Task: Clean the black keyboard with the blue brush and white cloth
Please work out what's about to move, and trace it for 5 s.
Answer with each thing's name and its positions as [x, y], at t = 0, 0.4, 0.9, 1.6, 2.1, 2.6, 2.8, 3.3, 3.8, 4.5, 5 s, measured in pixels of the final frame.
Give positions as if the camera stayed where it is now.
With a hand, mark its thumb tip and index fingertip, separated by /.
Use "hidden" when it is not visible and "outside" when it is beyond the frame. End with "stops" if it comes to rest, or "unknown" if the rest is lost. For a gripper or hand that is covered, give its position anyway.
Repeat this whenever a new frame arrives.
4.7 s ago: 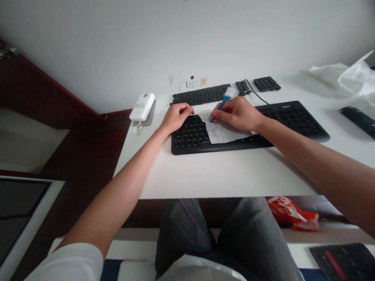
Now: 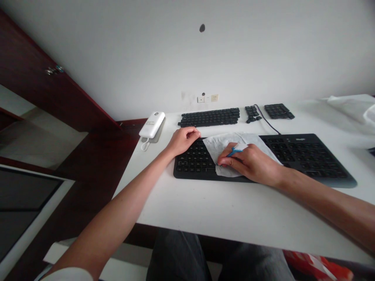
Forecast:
blue cleaning brush: [231, 154] [232, 153] [231, 153] [230, 155] [231, 154] [238, 148] [237, 149] [233, 156] [234, 152] [242, 140] [258, 122]
white cloth: [237, 154] [238, 154] [238, 154] [237, 155] [237, 153] [236, 154] [237, 154] [237, 152] [238, 153] [237, 153] [254, 152]
right hand: [222, 159]/[221, 166] [222, 158]/[221, 166] [221, 158]/[220, 166] [221, 160]/[220, 168] [221, 160]/[220, 167] [227, 156]/[231, 165] [226, 158]/[229, 166] [223, 166]/[224, 172] [224, 163]/[229, 171] [230, 147]/[233, 158] [243, 124]/[246, 137]

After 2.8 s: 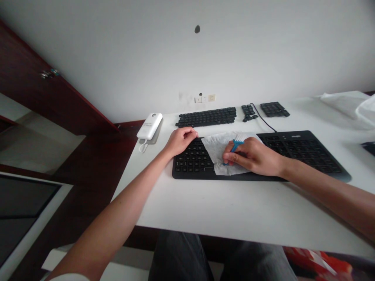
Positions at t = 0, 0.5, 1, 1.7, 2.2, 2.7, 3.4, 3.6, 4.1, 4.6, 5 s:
blue cleaning brush: [234, 148] [230, 155] [231, 150] [238, 138] [254, 120] [241, 135] stops
white cloth: [234, 152] [234, 151] [235, 151] [234, 151] [251, 150] [249, 147] stops
right hand: [224, 156]/[226, 164] [220, 165]/[222, 170] [221, 162]/[227, 169] [227, 146]/[230, 156] [239, 122]/[243, 136] [230, 144]/[234, 152] stops

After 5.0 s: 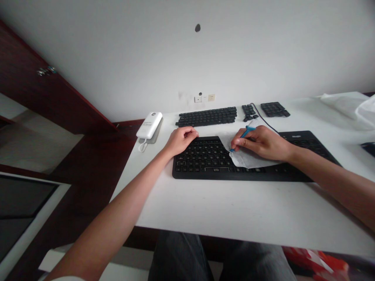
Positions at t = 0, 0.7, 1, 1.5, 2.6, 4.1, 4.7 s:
blue cleaning brush: [245, 133] [244, 134] [244, 132] [241, 134] [231, 136] [230, 137] [237, 130]
right hand: [233, 143]/[234, 151] [229, 142]/[232, 151] [232, 144]/[230, 146] [231, 146]/[229, 149] [228, 144]/[225, 148] [228, 144]/[227, 147] [229, 138]/[229, 140]

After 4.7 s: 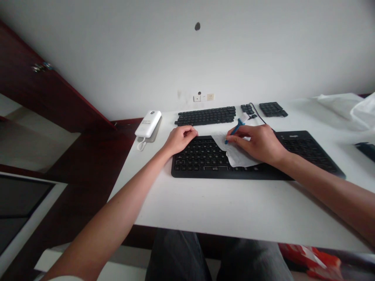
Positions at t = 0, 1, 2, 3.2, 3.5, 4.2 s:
blue cleaning brush: [236, 129] [237, 131] [242, 137] [236, 132] [233, 132] [233, 134]

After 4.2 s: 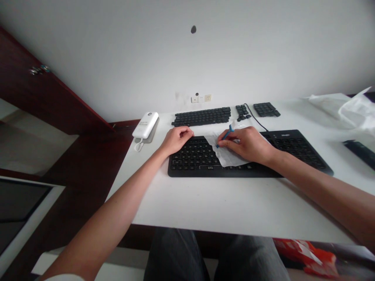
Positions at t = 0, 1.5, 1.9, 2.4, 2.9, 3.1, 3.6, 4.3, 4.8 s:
blue cleaning brush: [227, 133] [229, 133] [231, 132] [235, 125] [230, 129] [226, 131] [228, 130] [229, 129] [239, 119]
right hand: [221, 141]/[220, 145] [223, 141]/[220, 146] [224, 141]/[222, 146] [224, 134]/[223, 140] [220, 138]/[218, 141] [220, 138]/[218, 142] [219, 138]/[218, 142] [220, 138]/[218, 142] [231, 128]/[230, 130]

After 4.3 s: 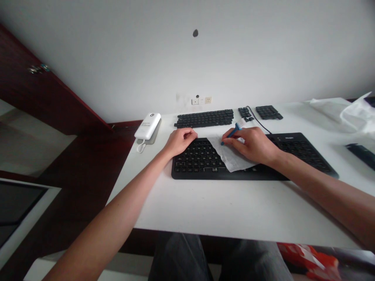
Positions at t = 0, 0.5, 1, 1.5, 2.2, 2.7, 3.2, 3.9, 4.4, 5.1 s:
blue cleaning brush: [234, 131] [243, 121] [246, 121] [240, 125] [236, 131] [236, 133] [234, 131] [229, 129] [234, 128] [234, 133]
white cloth: [242, 149] [246, 148] [252, 146] [248, 147] [247, 146] [247, 146] stops
right hand: [224, 140]/[222, 144] [235, 130]/[235, 132] [232, 127]/[231, 132] [229, 133]/[228, 138] [227, 139]/[224, 142] [227, 140]/[225, 144] [225, 139]/[223, 143] [223, 137]/[221, 142] [225, 137]/[223, 140] [226, 141]/[224, 144]

